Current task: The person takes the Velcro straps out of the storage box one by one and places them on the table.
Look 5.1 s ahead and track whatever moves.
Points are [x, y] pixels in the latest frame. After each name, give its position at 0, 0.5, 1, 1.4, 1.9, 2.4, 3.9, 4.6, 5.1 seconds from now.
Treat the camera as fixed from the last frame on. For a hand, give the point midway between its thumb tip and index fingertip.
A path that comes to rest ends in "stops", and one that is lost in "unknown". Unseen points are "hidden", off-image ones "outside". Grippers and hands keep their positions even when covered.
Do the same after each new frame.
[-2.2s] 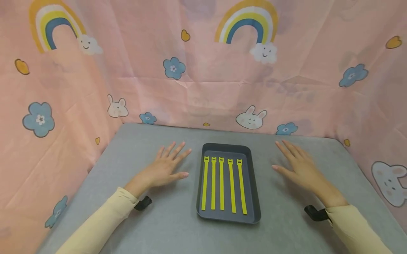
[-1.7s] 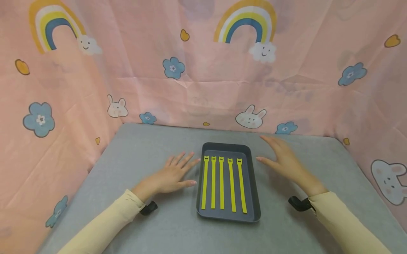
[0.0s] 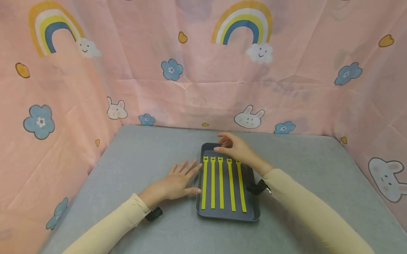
yellow Velcro strap: [205, 183] [205, 183] [205, 183] [205, 183] [205, 183] [204, 183] [204, 176] [205, 167] [208, 154]
right hand: [222, 141] [213, 147] [211, 152] [210, 156] [210, 158] [210, 159] [211, 153] [212, 141] [216, 129]

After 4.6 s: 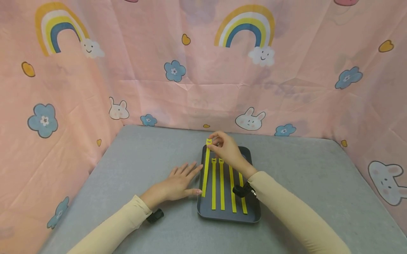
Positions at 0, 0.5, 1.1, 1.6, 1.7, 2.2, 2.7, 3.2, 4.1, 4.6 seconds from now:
yellow Velcro strap: [207, 168] [210, 155] [225, 145] [245, 143] [249, 145] [265, 154] [272, 167] [270, 184] [266, 189] [266, 188]
right hand: [213, 142] [217, 130] [234, 118] [255, 116] [259, 117] [274, 127] [276, 139] [270, 154] [266, 163] [265, 163]

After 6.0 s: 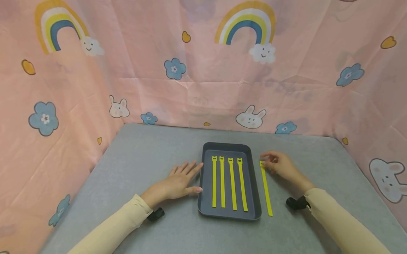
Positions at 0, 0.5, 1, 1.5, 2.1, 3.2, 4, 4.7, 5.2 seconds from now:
right hand: [266, 160] [262, 145] [252, 141] [240, 139] [225, 145] [219, 157] stops

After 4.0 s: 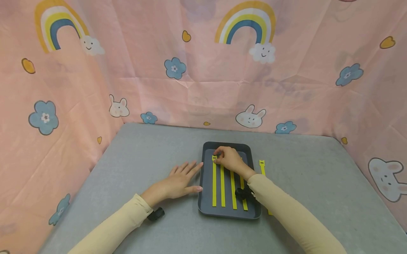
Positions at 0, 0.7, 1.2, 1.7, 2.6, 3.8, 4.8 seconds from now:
yellow Velcro strap: [214, 181] [213, 181] [212, 181] [213, 181] [212, 181] [210, 175] [215, 161]
right hand: [219, 157] [220, 157] [219, 158] [218, 157] [217, 156] [214, 148] [218, 136]

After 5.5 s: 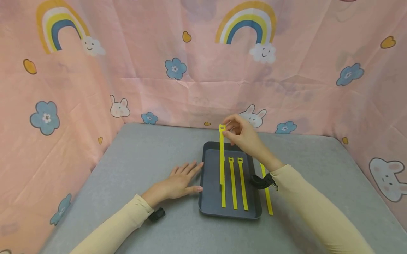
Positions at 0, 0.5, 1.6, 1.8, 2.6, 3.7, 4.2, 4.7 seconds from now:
yellow Velcro strap: [222, 155] [240, 150] [272, 170] [277, 176] [280, 188] [277, 191] stops
right hand: [228, 128] [249, 124] [279, 140] [283, 146] [282, 157] [276, 164] stops

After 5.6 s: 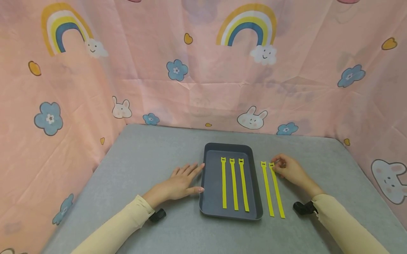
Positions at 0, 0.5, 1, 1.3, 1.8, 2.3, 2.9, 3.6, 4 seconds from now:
right hand: [277, 165] [277, 164] [279, 162] [279, 158] [270, 151] [253, 148] [238, 145] [231, 152] [229, 156]

